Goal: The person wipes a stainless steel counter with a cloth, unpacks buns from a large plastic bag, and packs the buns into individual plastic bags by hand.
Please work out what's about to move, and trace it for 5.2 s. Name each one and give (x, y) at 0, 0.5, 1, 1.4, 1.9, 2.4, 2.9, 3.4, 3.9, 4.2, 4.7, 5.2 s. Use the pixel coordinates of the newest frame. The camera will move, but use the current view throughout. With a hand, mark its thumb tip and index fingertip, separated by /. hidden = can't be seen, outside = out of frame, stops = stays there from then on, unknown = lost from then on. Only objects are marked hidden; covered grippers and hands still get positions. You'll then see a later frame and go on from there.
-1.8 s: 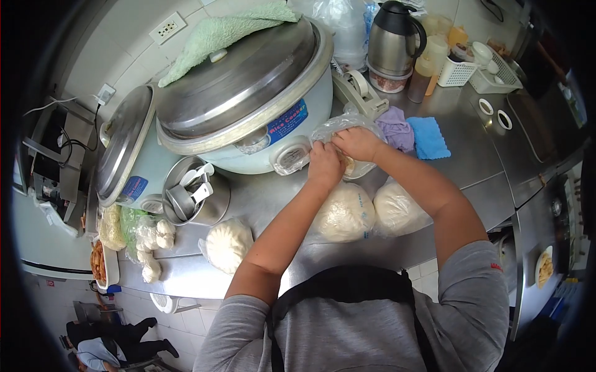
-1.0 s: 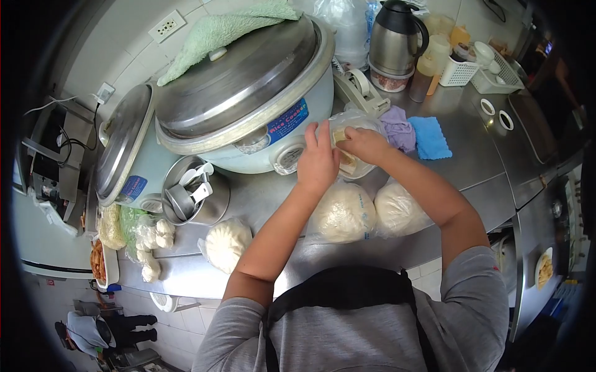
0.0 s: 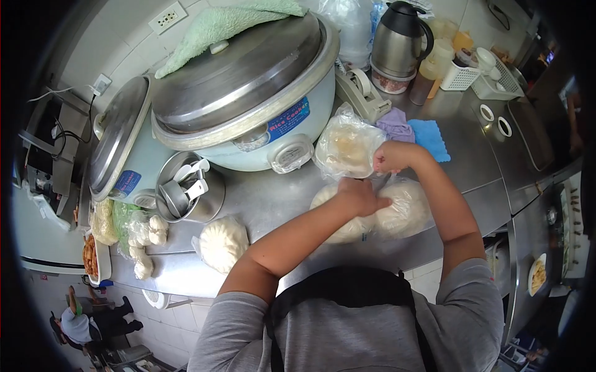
food container in clear plastic bag: (348, 148) (360, 141) (363, 144) (361, 146) (372, 167) (358, 151) (362, 152) (359, 147) stops
small beige piece of food: hidden hidden hidden hidden (409, 260) (417, 287) (412, 285) (387, 286) (361, 287) (345, 286) (324, 285) (294, 301)
left hand: (389, 203)/(364, 187) (378, 179)/(370, 178) (383, 177)/(382, 175) (383, 177)/(381, 175) (469, 228)/(465, 227) (375, 176)/(374, 170) (384, 182)/(383, 179) outside outside (247, 310)/(250, 296) (258, 299)/(259, 285) (229, 296)/(232, 284)
right hand: (382, 171)/(380, 171) (382, 169)/(382, 170) (407, 163)/(405, 160) (450, 202)/(447, 195) (422, 248)/(416, 248) (424, 278)/(421, 281) (421, 275)/(416, 278) (406, 297)/(399, 300) (361, 273)/(355, 276) (344, 277)/(339, 277) (324, 294)/(315, 271) (294, 307)/(290, 292)

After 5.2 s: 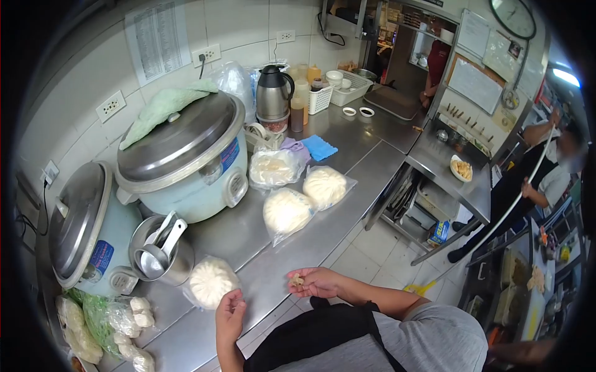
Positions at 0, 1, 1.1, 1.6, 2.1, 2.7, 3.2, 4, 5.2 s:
small beige piece of food: (297, 280) (332, 279) (354, 262) (448, 212) hidden hidden hidden hidden hidden
left hand: (244, 303)/(240, 293) (276, 310)/(273, 301) (299, 297)/(296, 287) (369, 260)/(368, 253) (381, 251)/(386, 242) (361, 258)/(367, 260) (371, 255)/(372, 265) (402, 220)/(399, 231) (342, 269)/(341, 273)
right hand: (300, 284)/(288, 276) (338, 281)/(326, 272) (358, 267)/(348, 257) (449, 220)/(446, 205) (540, 241)/(524, 210) (382, 306)/(377, 315) (393, 298)/(381, 314) (465, 176)/(465, 178) (381, 135)/(377, 135)

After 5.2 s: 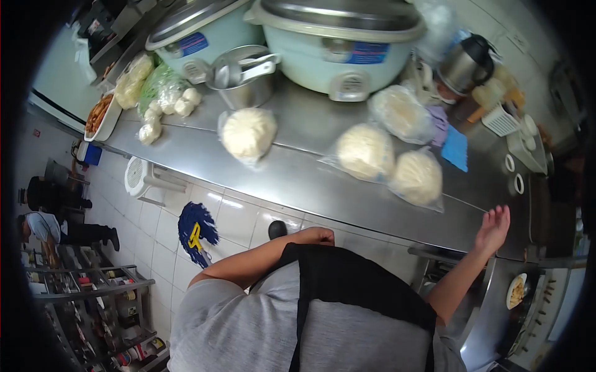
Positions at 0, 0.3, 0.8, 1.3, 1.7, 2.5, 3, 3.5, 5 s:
large white bun in clear plastic bag: (248, 134) (248, 134) (241, 140) (255, 139) (286, 107) (206, 110) (215, 150) (211, 144) (201, 113)
light green towel: outside outside outside outside outside (283, 99) (255, 145) (238, 117) outside
left hand: (333, 246)/(329, 247) (233, 171)/(235, 175) (217, 124)/(225, 125) (240, 112)/(247, 115) (257, 86)/(266, 96) (205, 98)/(222, 100) (212, 131)/(200, 120) (200, 144)/(194, 120) (172, 99)/(179, 99)
right hand: (505, 213)/(502, 207) (313, 123)/(312, 124) (235, 125)/(256, 110) (258, 139)/(269, 119) outside (216, 104)/(227, 75) (206, 142)/(204, 120) (198, 96)/(202, 92) (207, 27)/(210, 18)

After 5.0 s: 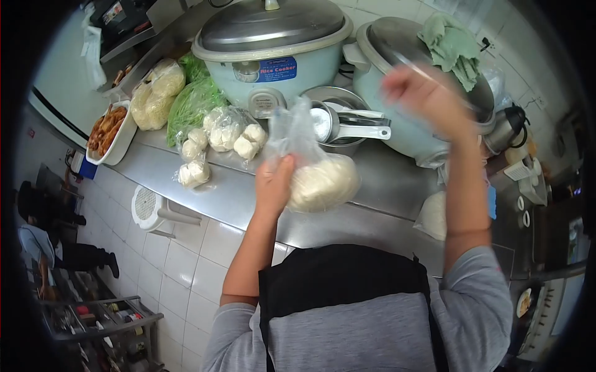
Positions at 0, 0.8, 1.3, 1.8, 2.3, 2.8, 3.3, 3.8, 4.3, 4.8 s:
large white bun in clear plastic bag: (319, 179) (396, 220) (402, 245) (399, 238) (401, 237) (399, 236) (398, 239) (400, 231) (397, 232) (394, 233)
left hand: (289, 157)/(296, 157) (379, 206)/(377, 202) (406, 232)/(406, 195) (384, 210)/(386, 212) (386, 208)/(387, 210) (384, 199)/(387, 203) (382, 207)/(384, 210) (382, 195)/(382, 200) unknown
right hand: (406, 95)/(396, 76) (399, 215)/(407, 191) (403, 218)/(403, 211) (473, 205)/(474, 206) (471, 208)/(474, 206) (495, 236)/(496, 234) (470, 186)/(463, 186) (467, 186)/(464, 184) (475, 191)/(477, 193) (460, 206)/(463, 204)

